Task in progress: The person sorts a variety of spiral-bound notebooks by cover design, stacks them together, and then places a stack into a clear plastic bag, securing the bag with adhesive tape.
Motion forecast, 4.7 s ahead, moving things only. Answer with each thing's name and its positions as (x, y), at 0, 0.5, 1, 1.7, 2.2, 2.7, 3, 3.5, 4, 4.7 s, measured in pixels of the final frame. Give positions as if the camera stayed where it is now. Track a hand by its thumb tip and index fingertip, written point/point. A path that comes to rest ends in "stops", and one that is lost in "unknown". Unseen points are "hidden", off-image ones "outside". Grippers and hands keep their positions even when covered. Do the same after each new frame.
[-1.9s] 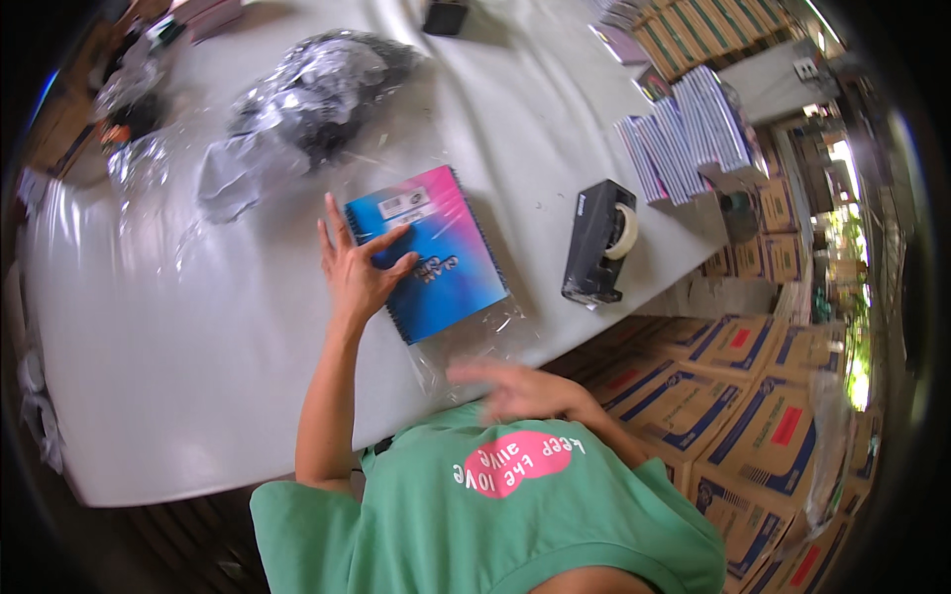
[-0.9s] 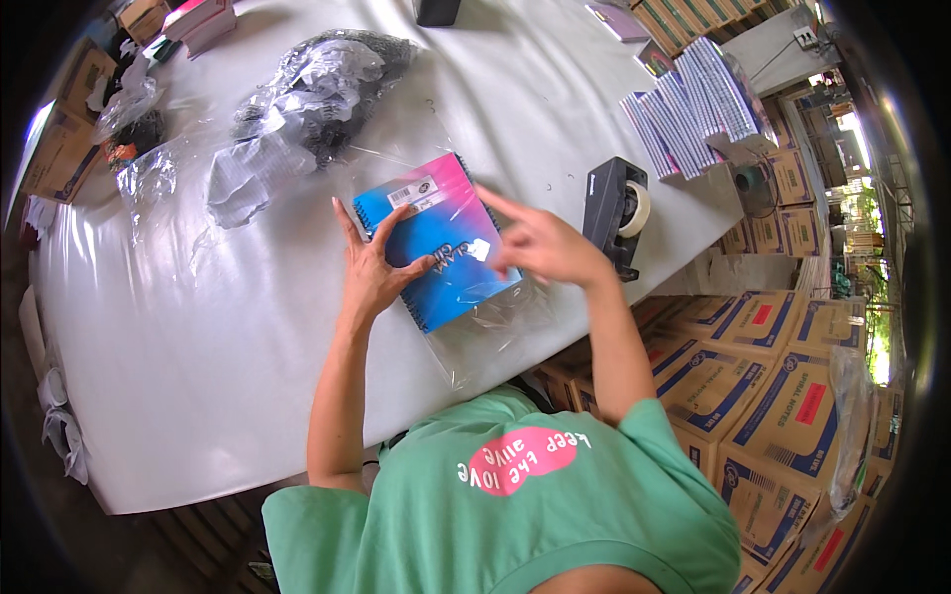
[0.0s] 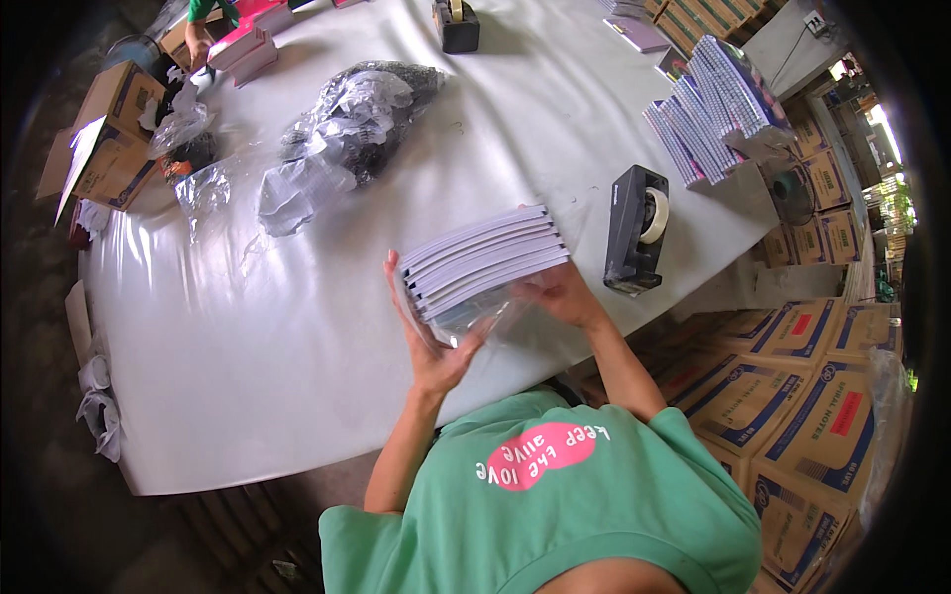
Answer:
left hand: (491, 326)/(384, 267) (493, 342)/(427, 321) (455, 327)/(463, 300) (451, 361)/(505, 284) (450, 357)/(511, 291) (447, 352)/(514, 301) (472, 313)/(504, 291) (478, 273)/(467, 250) (457, 211)/(461, 190) (471, 282)/(477, 246)
right hand: (514, 296)/(527, 221) (525, 307)/(552, 194) (532, 319)/(538, 267) (653, 260)/(653, 251) (651, 303)/(652, 305) (502, 275)/(477, 173) (567, 313)/(539, 254) (511, 273)/(515, 233) (495, 243)/(494, 231) (504, 251)/(497, 252)

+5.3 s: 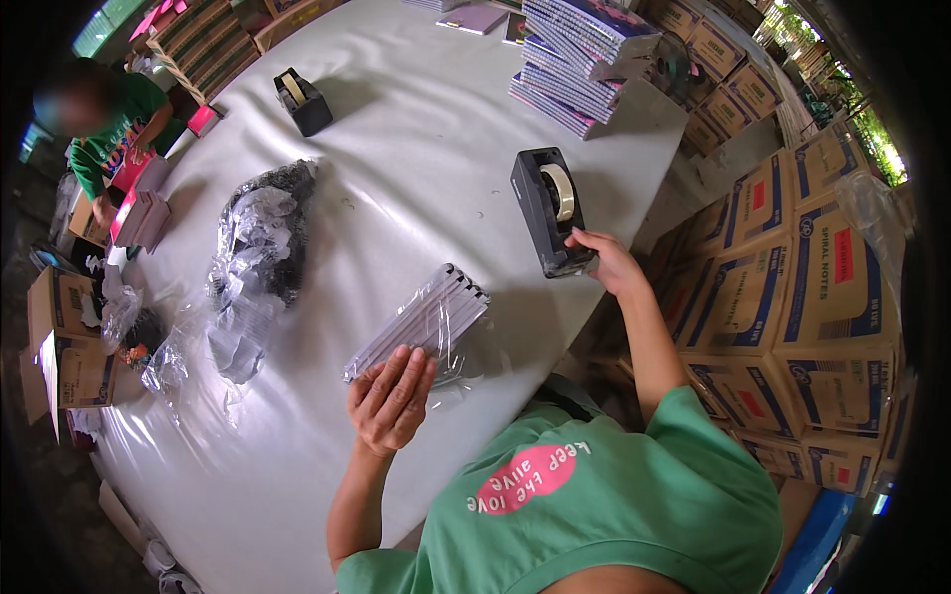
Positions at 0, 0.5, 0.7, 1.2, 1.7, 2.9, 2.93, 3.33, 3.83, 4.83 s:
stack of spiral notebooks in clear plastic wrap: (419, 330) (414, 331) (413, 329) (416, 328) (452, 325) (411, 336) (410, 337) (407, 326) (410, 339) (433, 323)
left hand: (415, 374)/(430, 366) (428, 370)/(419, 388) (430, 373)/(415, 375) (464, 347)/(432, 265) (423, 396)/(369, 355) (411, 392)/(360, 383) (412, 387)/(357, 382) (439, 345)/(408, 377) (427, 416)/(408, 365) (435, 422)/(454, 348)
right hand: (580, 230)/(568, 241) (562, 294)/(554, 298) (448, 353)/(450, 385) (434, 403)/(455, 406) (491, 307)/(459, 266) (472, 367)/(429, 350) (472, 370)/(427, 351) (481, 372)/(438, 355) (478, 372)/(438, 370) (589, 228)/(589, 231)

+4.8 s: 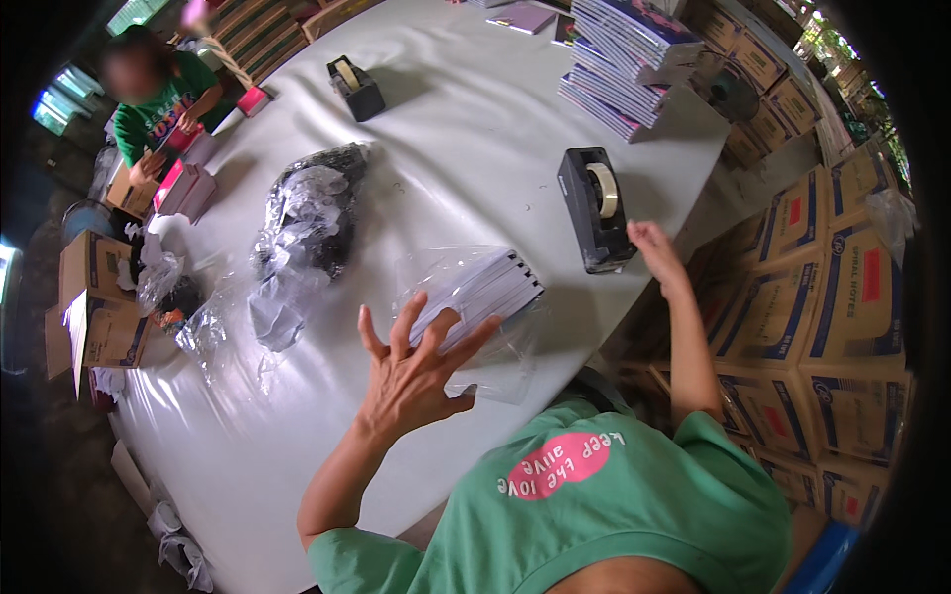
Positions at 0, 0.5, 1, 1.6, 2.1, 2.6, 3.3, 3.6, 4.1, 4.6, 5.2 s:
stack of spiral notebooks in clear plastic wrap: (475, 301) (473, 302) (470, 298) (450, 329) (462, 315) (464, 316) (475, 307) (461, 310) (469, 303) stops
left hand: (468, 400)/(495, 326) (459, 407)/(497, 323) (454, 402)/(501, 317) (493, 294)/(465, 266) (449, 297)/(405, 265) (452, 295)/(355, 219) (460, 306)/(384, 238) (465, 350)/(486, 322) (469, 345)/(488, 334) (471, 347)/(482, 332) (467, 356)/(463, 312)
right hand: (627, 226)/(627, 230) (630, 269)/(633, 274) (495, 261)/(448, 185) (519, 320)/(513, 181) (476, 272)/(475, 264) (458, 255)/(442, 257) (480, 274)/(467, 272) (528, 319)/(509, 313) (623, 220)/(610, 232) (642, 279)/(644, 275) (479, 341)/(491, 364)

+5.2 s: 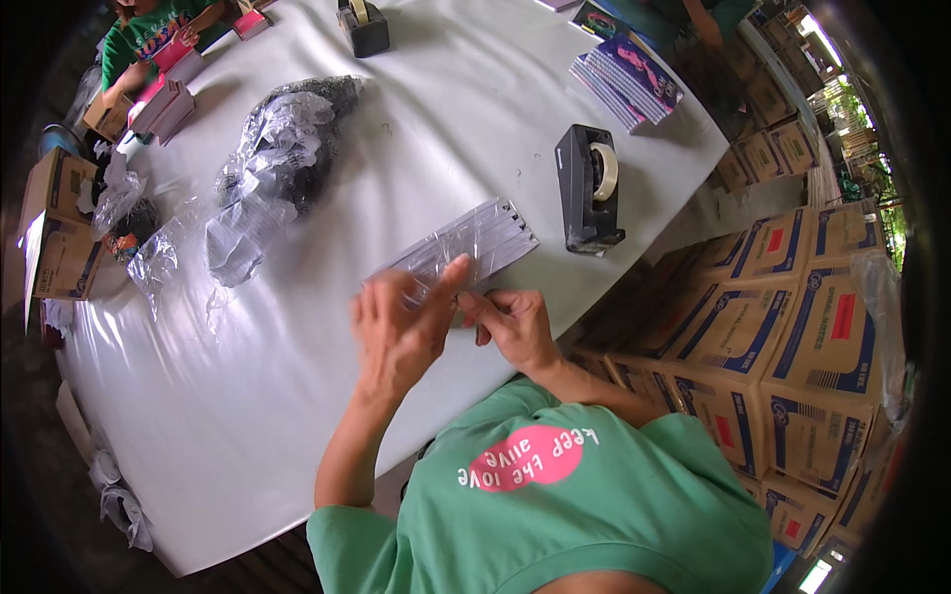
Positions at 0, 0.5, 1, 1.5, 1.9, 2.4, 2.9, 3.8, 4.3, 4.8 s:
stack of spiral notebooks in clear plastic wrap: (453, 255) (433, 265) (631, 131) (647, 59) (654, 72) stops
black tape dispenser: (588, 189) (588, 189) (588, 189) (588, 189) (588, 189) (585, 181) (357, 381) (178, 542) stops
lined paper holder with dark items: (125, 514) (125, 514) (125, 514) (125, 514) (125, 514) (125, 514) (125, 514) (125, 514) (125, 514) (140, 490)
left hand: (444, 312)/(452, 261) (294, 297)/(300, 277) (511, 143)/(537, 136) (630, 60)/(611, 59) (500, 69)/(435, 50) (350, 528)/(321, 531) (374, 558)/(347, 561) (232, 568)/(215, 579) (129, 546)/(128, 560) (144, 516)/(143, 529)
right hand: (462, 297)/(467, 325) (550, 217)/(530, 230) (725, 153)/(693, 103) (714, 205)/(706, 200) (585, 278)/(609, 208) (578, 200)/(601, 191) (408, 388)/(413, 353) (188, 542)/(169, 531) (177, 550)/(162, 539) (107, 466)/(87, 453)

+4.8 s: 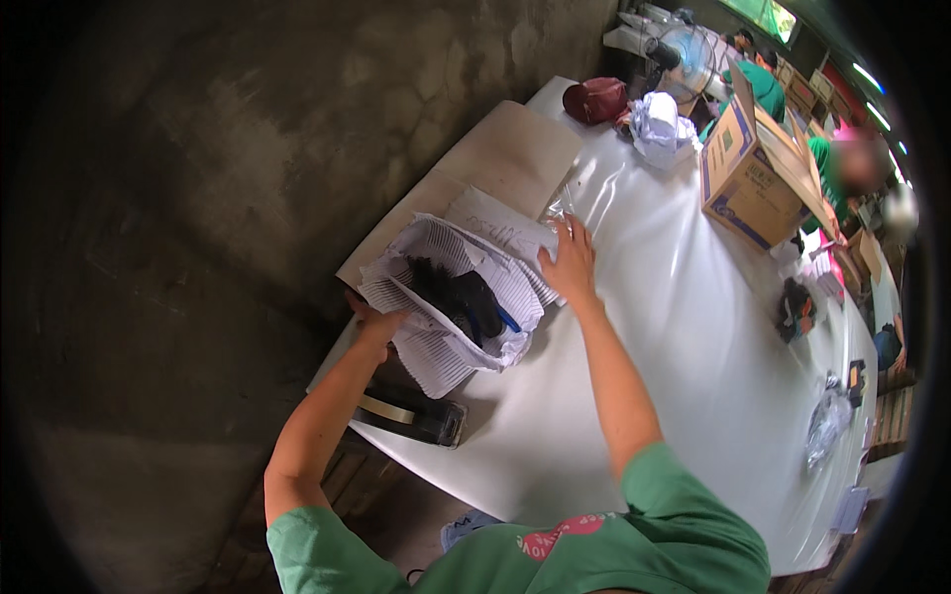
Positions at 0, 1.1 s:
folded white paper sheets: (513, 238) (720, 538)
lined paper holder with dark items: (450, 301) (458, 279)
left hand: (409, 317)/(350, 298) (423, 297)/(387, 279)
right hand: (533, 260)/(548, 214) (690, 566)/(729, 559)

